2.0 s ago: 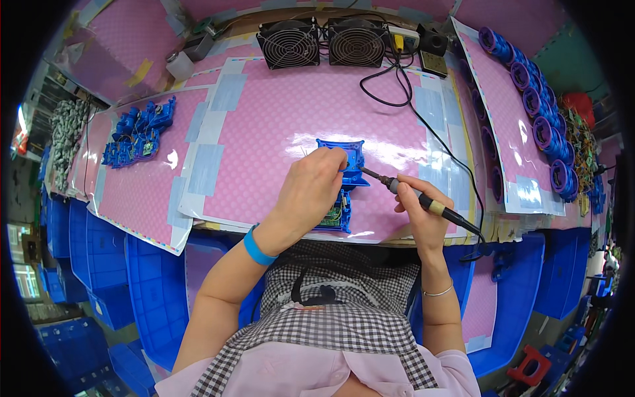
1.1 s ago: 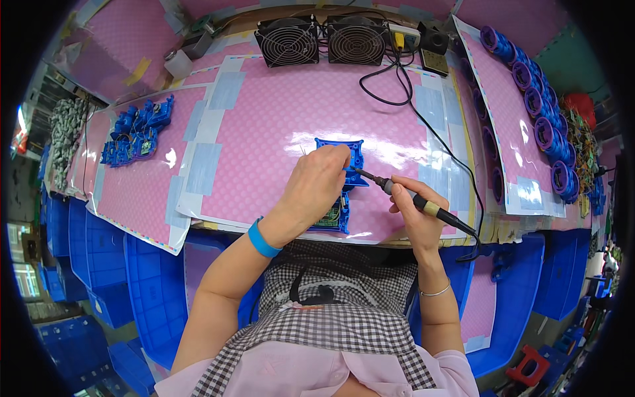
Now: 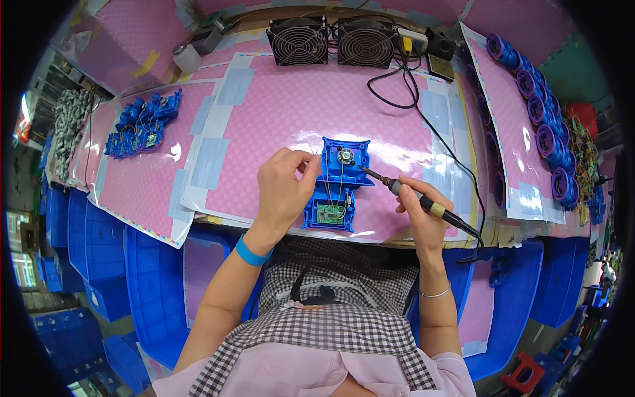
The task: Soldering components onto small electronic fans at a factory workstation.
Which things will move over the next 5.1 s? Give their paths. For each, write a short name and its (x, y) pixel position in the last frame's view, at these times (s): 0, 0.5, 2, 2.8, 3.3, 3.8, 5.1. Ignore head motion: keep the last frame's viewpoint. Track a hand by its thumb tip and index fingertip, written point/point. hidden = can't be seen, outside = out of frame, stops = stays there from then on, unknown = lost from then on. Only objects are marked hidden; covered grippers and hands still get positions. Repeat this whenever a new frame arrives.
soldering iron: (419, 198) (418, 199) (416, 204) (428, 202) (406, 201) hidden (451, 197)
left hand: (319, 161)/(311, 162) (349, 174)/(346, 168) (350, 174)/(346, 170) (344, 166)/(338, 161) (336, 171)/(335, 164) stops
right hand: (402, 187)/(400, 177) (401, 189)/(401, 179) (400, 193)/(400, 182) (414, 200)/(421, 185) (389, 195)/(392, 180) unknown

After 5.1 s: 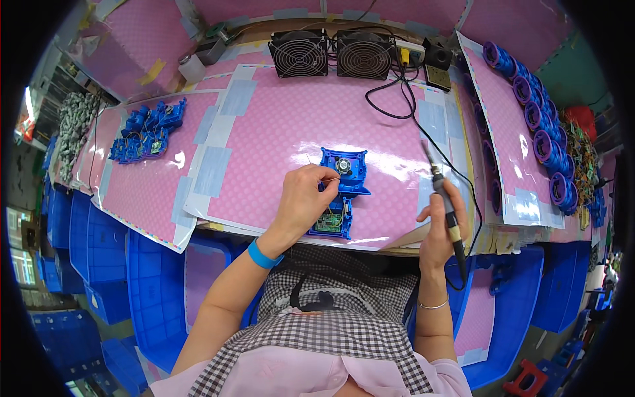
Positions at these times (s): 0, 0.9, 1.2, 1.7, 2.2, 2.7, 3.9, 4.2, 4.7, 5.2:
soldering iron: (446, 203) (496, 227) (532, 293) (558, 191) (529, 190) (394, 204) (410, 215) (421, 224) (407, 223) (406, 221)
blue plastic fan housing with circuit board: (339, 193) (109, 207) (127, 157) (108, 187) stops
blue plastic fan housing with circuit board: (549, 149) (549, 149) (549, 149) (549, 149) (514, 149) (359, 185) (350, 199) stops
left hand: (335, 182)/(335, 175) (126, 198)/(128, 194) (140, 159)/(141, 163) (137, 163)/(144, 165) (181, 221)/(181, 244) (342, 207)/(331, 202) (306, 201)/(289, 206) (305, 176)/(310, 172) (334, 177)/(337, 172) (337, 179)/(341, 172)
right hand: (434, 197)/(440, 179) (487, 209)/(490, 196) (529, 266)/(540, 254) (551, 167)/(568, 170) (518, 170)/(528, 169) (378, 206)/(379, 193) (383, 216)/(388, 209) (414, 218)/(407, 206) (395, 210)/(391, 198) (391, 209)/(389, 198)

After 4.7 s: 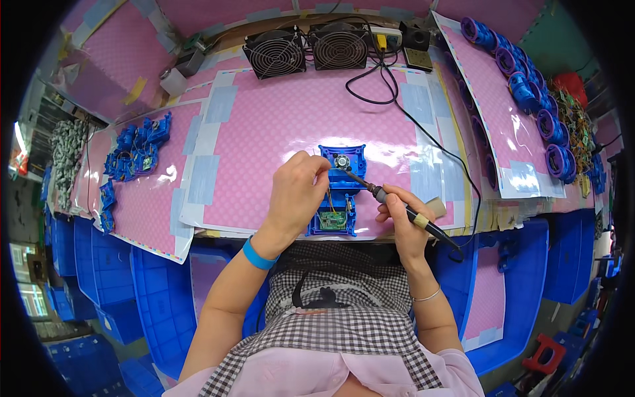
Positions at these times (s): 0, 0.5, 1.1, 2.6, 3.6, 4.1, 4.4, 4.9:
soldering iron: (403, 208) (401, 207) (414, 200) stops
left hand: (324, 171)/(326, 165) (326, 172)/(330, 165) (340, 177)/(344, 170) (339, 176)/(324, 176) (346, 182)/(344, 177) stops
right hand: (389, 197)/(383, 185) (384, 197)/(382, 185) (397, 194)/(398, 181) stops

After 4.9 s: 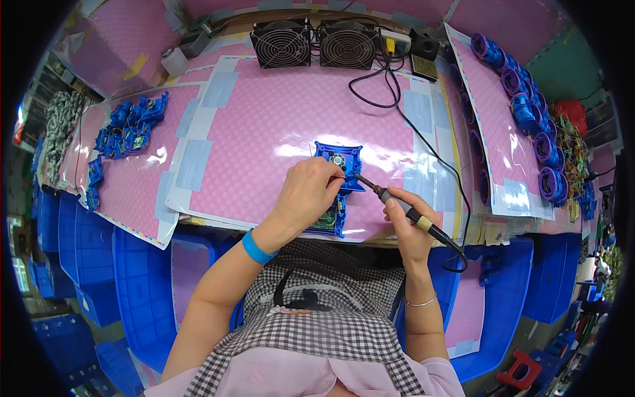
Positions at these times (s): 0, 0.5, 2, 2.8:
soldering iron: (406, 208) (417, 209) (408, 206) (545, 163)
blue plastic fan housing with circuit board: (334, 190) (334, 190) (334, 190) (320, 184)
left hand: (339, 180)/(338, 175) (338, 180)/(337, 175) (330, 175)/(327, 167) (328, 200)/(317, 190)
right hand: (389, 202)/(390, 189) (404, 203)/(406, 189) (393, 201)/(395, 186) (541, 130)/(548, 125)

